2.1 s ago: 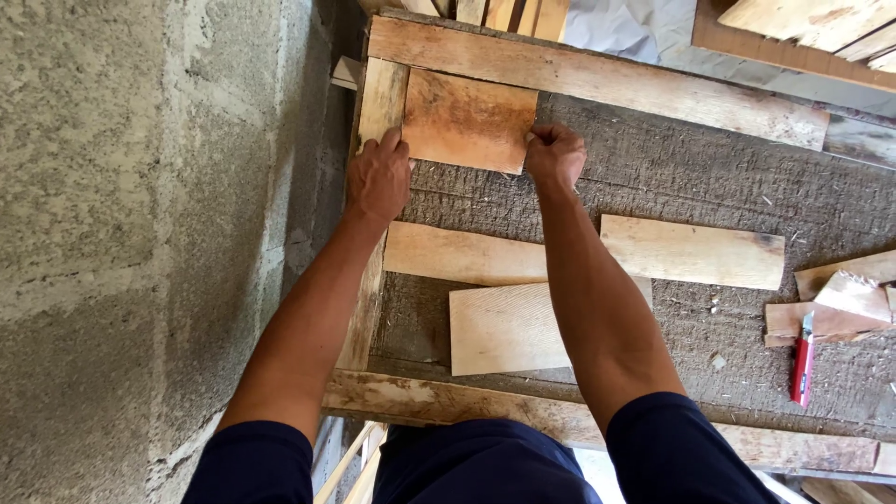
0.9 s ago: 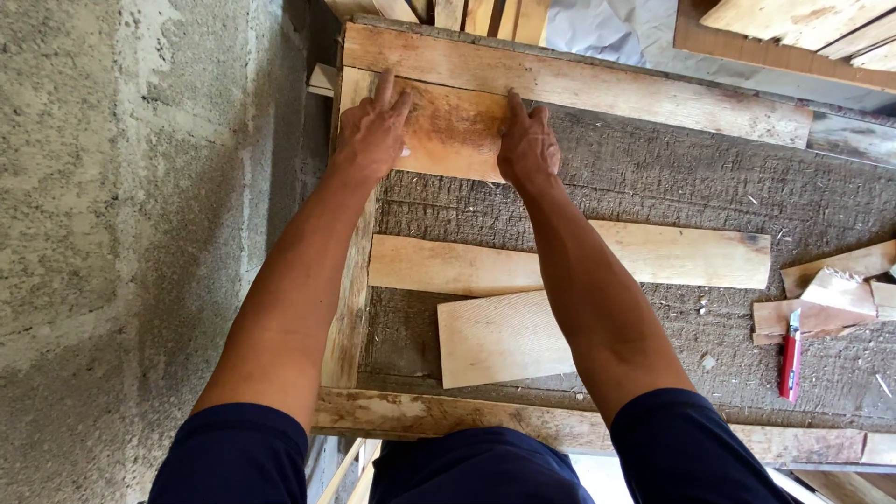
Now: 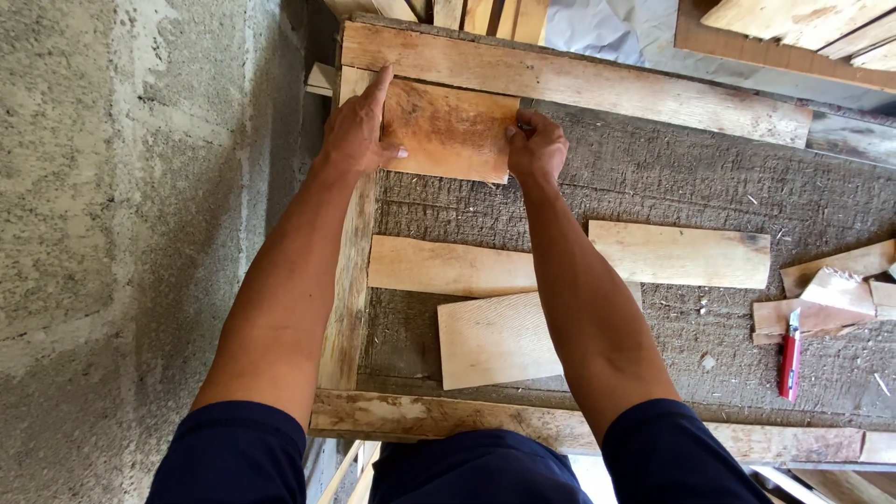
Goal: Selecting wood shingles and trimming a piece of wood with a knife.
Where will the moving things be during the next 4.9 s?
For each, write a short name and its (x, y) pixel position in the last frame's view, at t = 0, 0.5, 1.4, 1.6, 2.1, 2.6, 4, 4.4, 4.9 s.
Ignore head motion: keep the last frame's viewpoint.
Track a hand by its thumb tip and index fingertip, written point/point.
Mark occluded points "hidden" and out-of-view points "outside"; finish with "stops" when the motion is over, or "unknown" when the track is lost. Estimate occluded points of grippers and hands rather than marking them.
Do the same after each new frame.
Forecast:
wide pale shingle: (510, 337) (510, 337) (510, 337) (510, 337) (510, 337) (538, 344) (478, 389) (474, 385) (473, 376)
left hand: (404, 158)/(383, 61) (401, 158)/(396, 82) (402, 146)/(383, 89) (402, 140)/(380, 83) (387, 130)/(367, 85) (427, 309)/(419, 311) (365, 341)/(358, 332) stops
right hand: (513, 131)/(519, 115) (513, 126)/(524, 90) (511, 124)/(534, 78) (515, 118)/(544, 87) (607, 255)/(616, 236) (628, 307)/(628, 293) (575, 349)/(578, 341) stops

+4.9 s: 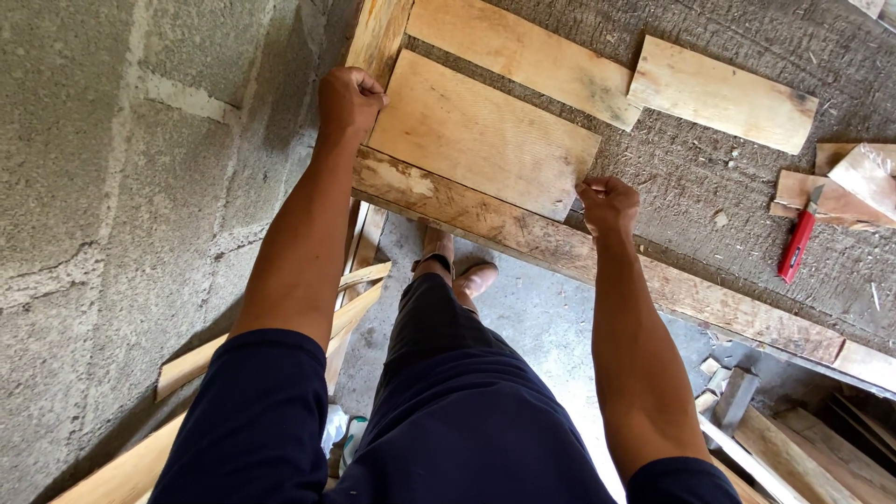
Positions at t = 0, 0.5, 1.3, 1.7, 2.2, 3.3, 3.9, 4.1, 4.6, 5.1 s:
wide pale shingle: (483, 136) (483, 135) (482, 138) (492, 161) stops
long narrow tan shingle: (522, 57) (522, 57) (522, 57) (522, 57) (509, 64) (533, 38) outside (567, 2) (570, 16) (565, 20)
left hand: (386, 98)/(379, 94) (385, 99)/(378, 95) (385, 99)/(380, 97) (422, 103)/(415, 95) (456, 119)/(420, 77) (458, 115)/(423, 72) (460, 116)/(426, 73) (463, 97)/(426, 58) (467, 23)/outside (462, 24)/outside
right hand: (579, 187)/(584, 184) (580, 185)/(585, 184) (592, 173)/(595, 176) (567, 119)/(580, 93) (543, 116)/(544, 65) (556, 106)/(567, 51) (589, 43)/outside (589, 49)/outside (588, 54)/outside (586, 59)/(599, 0)

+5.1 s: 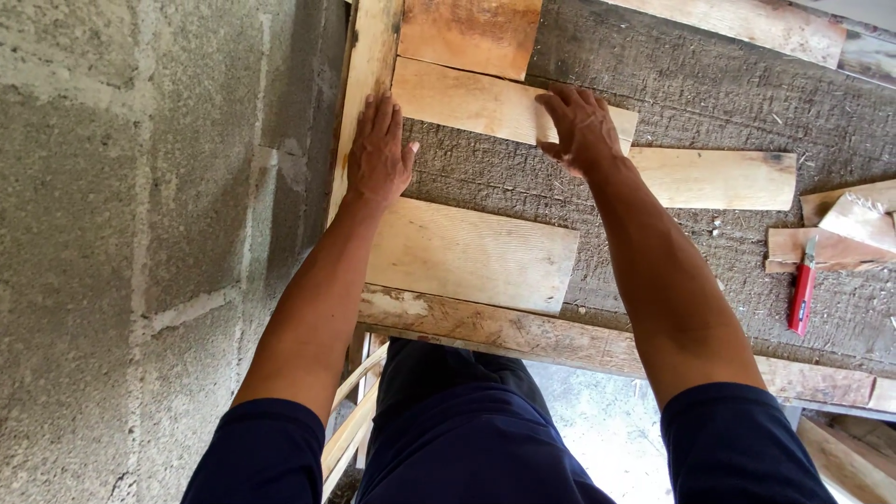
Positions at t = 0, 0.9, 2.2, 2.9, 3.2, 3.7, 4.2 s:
cream shingle with dark corner knot: (708, 179) (708, 179) (699, 220) (704, 219) (748, 273) (821, 273) (798, 275)
left hand: (415, 142)/(394, 102) (414, 146)/(396, 104) (410, 148)/(397, 107) (421, 141)/(409, 102) (433, 139)/(413, 88) (606, 232)/(606, 193) (706, 300)/(711, 255)
right hand: (539, 147)/(539, 95) (540, 155)/(541, 94) (696, 239)/(692, 178) (712, 233)/(703, 194) (745, 296)/(770, 245) (802, 303)/(853, 257) (874, 269)/outside

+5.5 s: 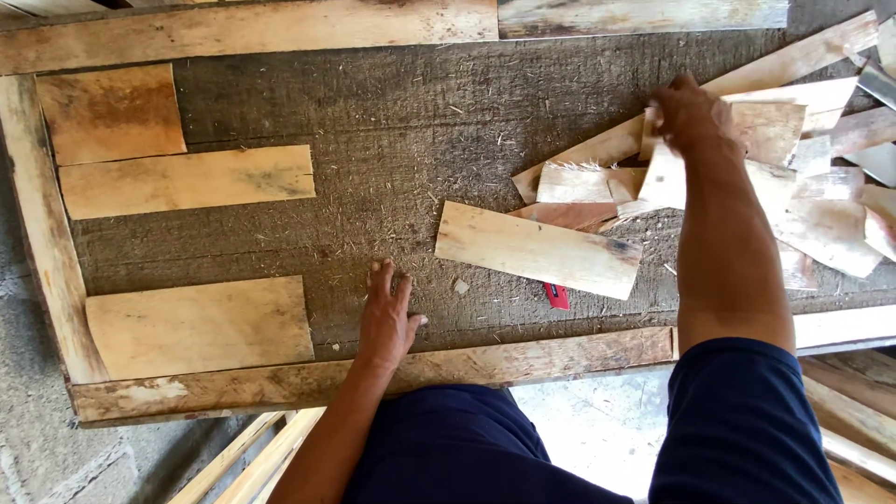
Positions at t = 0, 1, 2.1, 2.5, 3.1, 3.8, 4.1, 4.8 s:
long orange-tan shingle: (756, 104) (455, 225) (161, 278) (304, 221) (517, 204) (540, 190) stops
medium whitish-tan shingle: (675, 175) (675, 175) (675, 175) (675, 175) (675, 175) (729, 188) (717, 163) (240, 310)
left hand: (424, 319)/(405, 272) (338, 295)/(339, 270) (67, 312)/(60, 308) (117, 326)/(109, 313) (334, 344)/(327, 331) (378, 330)/(375, 324) (385, 322)/(381, 312) (190, 319)/(177, 302)
right hand: (664, 135)/(649, 100) (575, 259)/(594, 243) (276, 272)/(281, 266) (386, 282)/(393, 279) (459, 261)/(451, 251) (674, 220)/(688, 126) (663, 221)/(664, 144) (241, 348)/(206, 282)

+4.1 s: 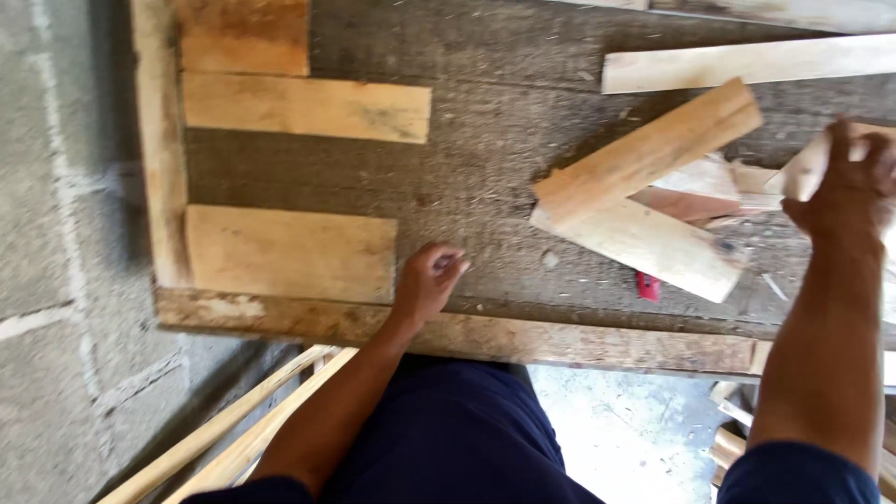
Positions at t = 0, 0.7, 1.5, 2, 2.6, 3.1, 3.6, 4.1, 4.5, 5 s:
medium whitish-tan shingle: (840, 168) (341, 212) (270, 172) stops
left hand: (463, 260)/(459, 250) (274, 216)/(265, 197) (191, 171)/(182, 159) (186, 168)/(184, 160) (186, 165)/(180, 156) (190, 168)/(188, 164) stops
right hand: (758, 221)/(785, 139) (330, 250)/(323, 172) (329, 181)/(336, 178) (332, 182)/(340, 178) (332, 180)/(339, 176) (334, 183)/(339, 179) stops

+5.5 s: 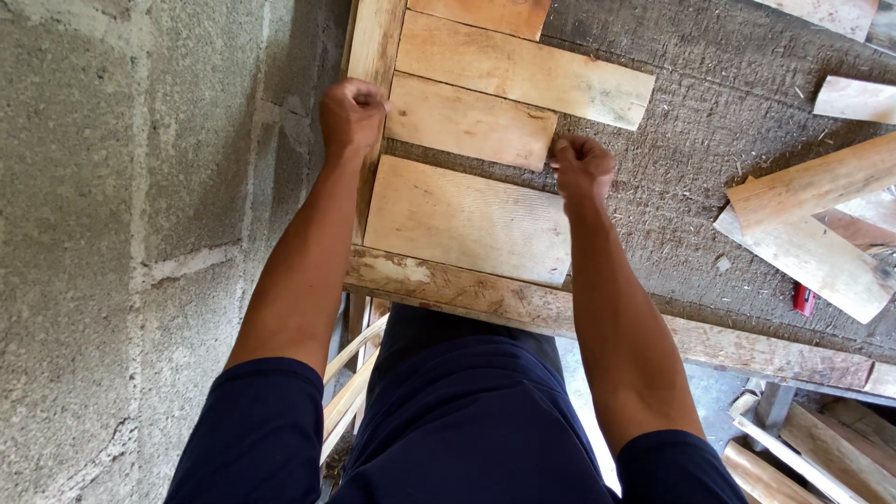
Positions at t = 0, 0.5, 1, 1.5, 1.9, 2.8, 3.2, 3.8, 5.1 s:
left hand: (389, 108)/(382, 102) (421, 219)/(372, 185) (435, 229)/(375, 188) (432, 228)/(373, 187) (435, 225)/(378, 184) (445, 220)/(382, 168) (459, 223)/(380, 179) (685, 312)/(704, 262) (706, 296)/(688, 244)
right hand: (558, 145)/(559, 143) (603, 242)/(602, 236) (569, 244)/(575, 241) (568, 247)/(574, 245) (568, 245)/(575, 243) (703, 263)/(705, 257) (829, 284)/(837, 280) (764, 313)/(770, 300) outside

